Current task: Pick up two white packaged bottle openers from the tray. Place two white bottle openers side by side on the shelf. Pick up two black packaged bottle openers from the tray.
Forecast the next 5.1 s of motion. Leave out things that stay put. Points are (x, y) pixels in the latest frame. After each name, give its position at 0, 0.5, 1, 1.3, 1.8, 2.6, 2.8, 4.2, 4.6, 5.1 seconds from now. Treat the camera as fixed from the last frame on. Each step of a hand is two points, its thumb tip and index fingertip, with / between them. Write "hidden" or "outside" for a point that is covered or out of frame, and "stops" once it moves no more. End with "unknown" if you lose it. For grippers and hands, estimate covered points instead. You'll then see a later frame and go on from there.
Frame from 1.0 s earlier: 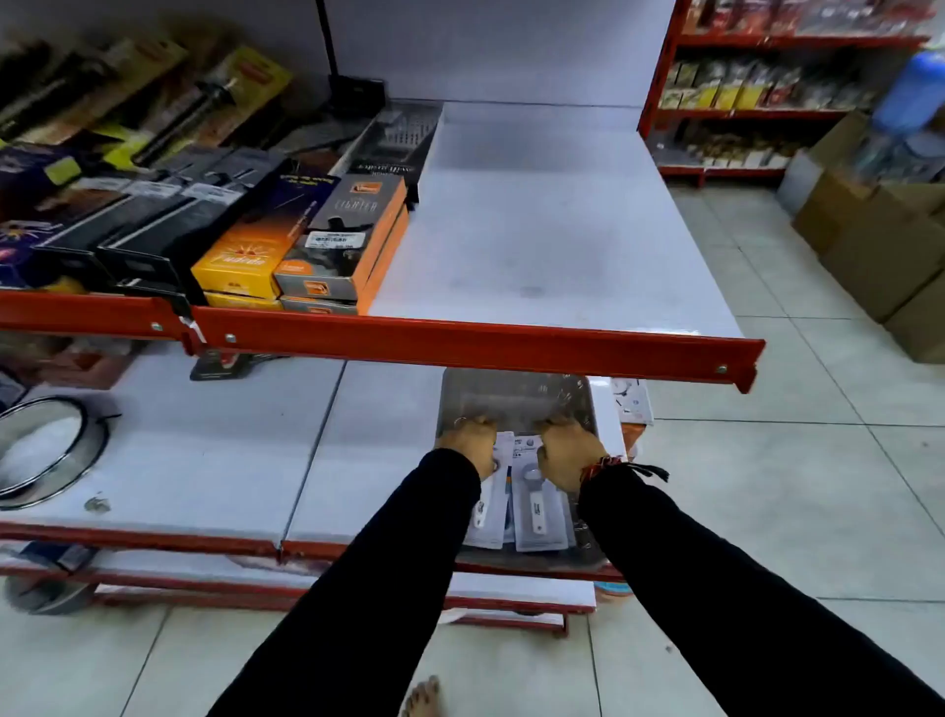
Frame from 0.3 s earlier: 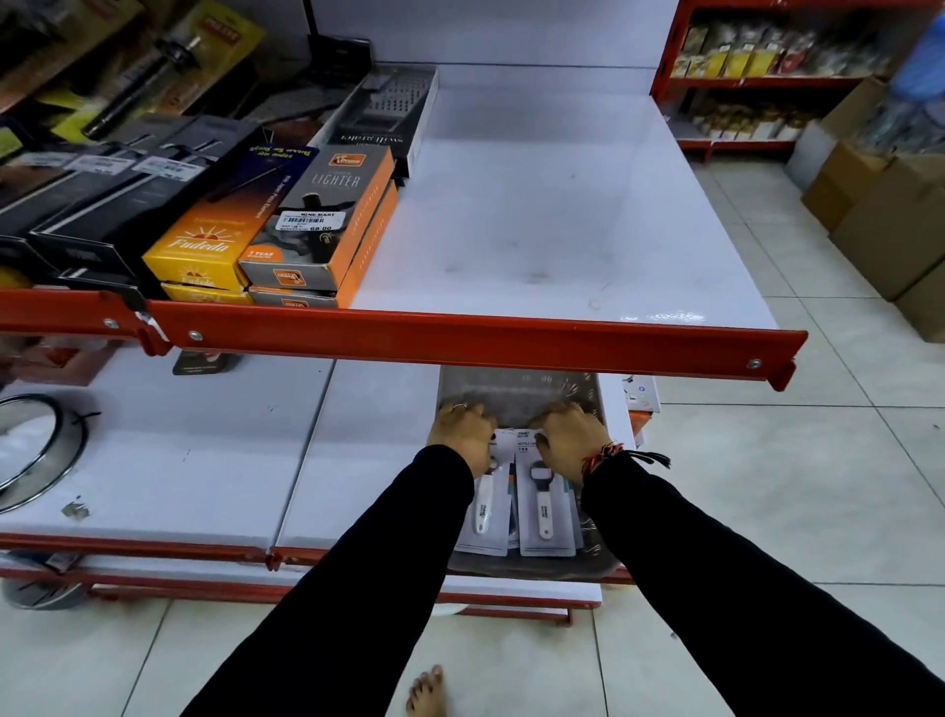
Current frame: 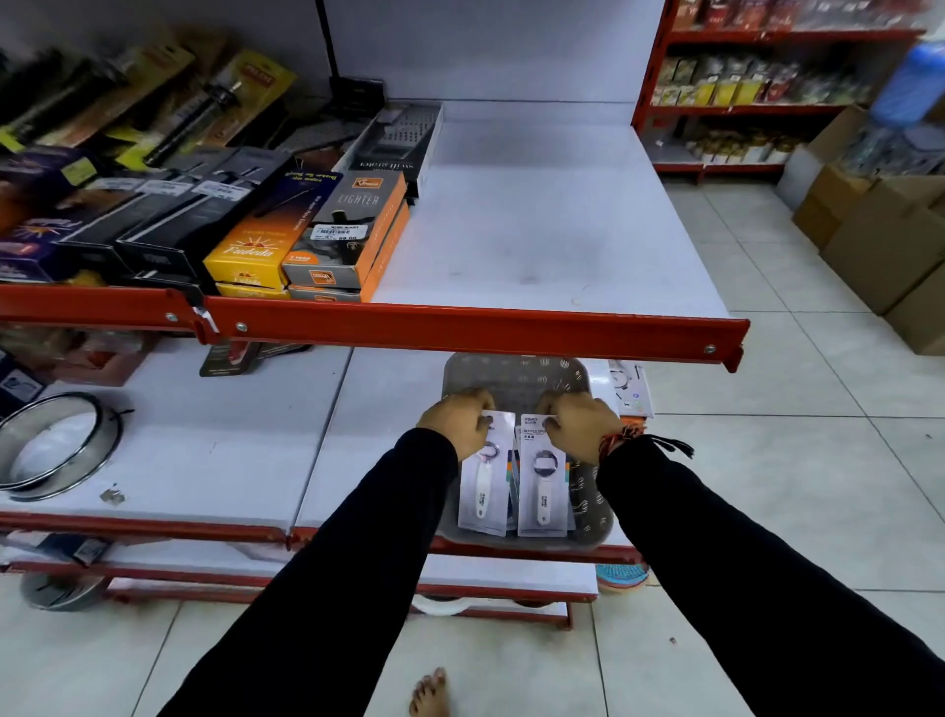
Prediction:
white packaged bottle opener: (486, 475) (464, 486) (466, 235) (436, 201) (433, 258) stops
white packaged bottle opener: (543, 476) (562, 483) (593, 237) (544, 199) (522, 266) stops
black packaged bottle opener: hidden (500, 477) (500, 477) (500, 477) (500, 477) (500, 477) (500, 477) (502, 478) (504, 470) (538, 498)
black packaged bottle opener: hidden hidden (543, 477) (543, 477) (543, 477) (543, 477) (543, 477) (546, 478) (566, 469) (666, 531)
left hand: (481, 418)/(484, 411) (464, 410)/(467, 402) (434, 99)/(450, 106) (420, 96)/(423, 112) (433, 180)/(439, 191) (464, 197)/(464, 193) (506, 305)/(480, 314) (490, 426)/(501, 416) (488, 420)/(508, 409) (521, 389)/(555, 370)
right hand: (551, 419)/(545, 417) (589, 405)/(566, 378) (643, 83)/(609, 61) (574, 100)/(545, 91) (522, 194)/(503, 199) (545, 221)/(541, 220) (568, 310)/(566, 310) (550, 423)/(545, 413) (581, 412)/(562, 399) (674, 404)/(640, 387)

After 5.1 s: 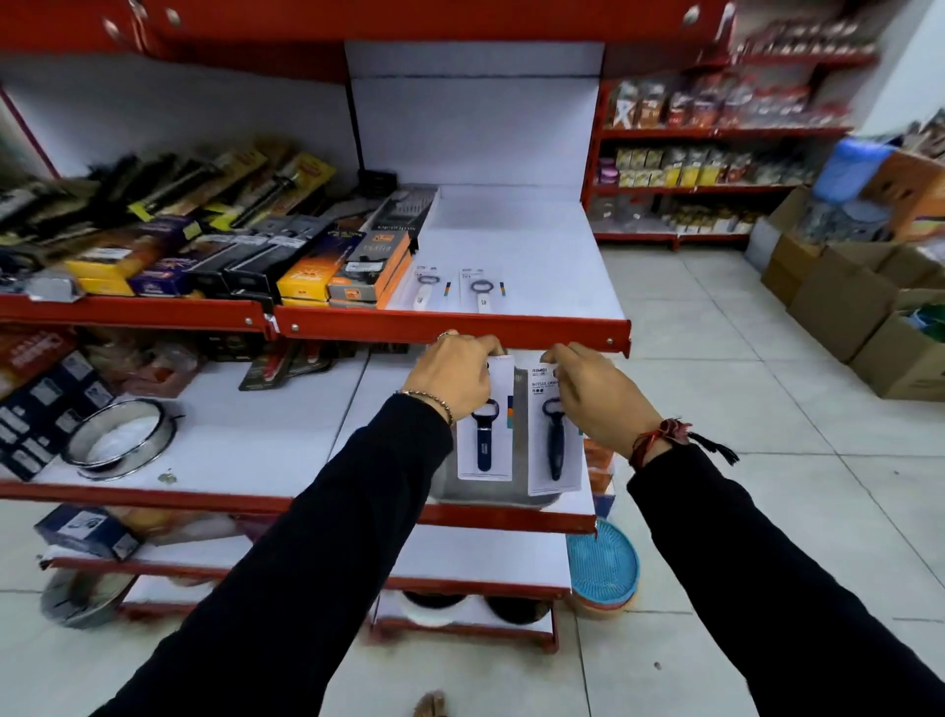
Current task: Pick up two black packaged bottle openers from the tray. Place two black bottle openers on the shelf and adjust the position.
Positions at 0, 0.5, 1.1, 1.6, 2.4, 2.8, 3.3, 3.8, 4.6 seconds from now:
white packaged bottle opener: (425, 290) (425, 290) (425, 290) (425, 290) (414, 281) (408, 274) (417, 263) stops
white packaged bottle opener: (483, 293) (483, 293) (483, 293) (483, 293) (465, 273) (447, 261) (444, 238) (444, 238) hidden
black packaged bottle opener: (484, 421) (544, 241) (541, 283) (534, 309) (534, 309) (534, 309) (534, 309) (537, 299) hidden
black packaged bottle opener: (555, 429) (622, 236) (591, 276) (572, 301) (572, 301) (572, 301) (572, 301) (580, 294) (568, 293)
left hand: (474, 355)/(499, 348) (517, 169)/(543, 161) (533, 239)/(547, 238) (527, 265)/(533, 257) (417, 312)/(429, 278) (423, 311)/(432, 278) (471, 284)/(467, 252) (556, 315)/(544, 290) unknown
right hand: (569, 364)/(551, 357) (648, 170)/(629, 167) (598, 238)/(584, 235) (578, 262)/(574, 250) (480, 306)/(478, 280) (468, 305)/(470, 283) (514, 262)/(513, 250) (587, 303)/(580, 283) (572, 304)/(567, 282)

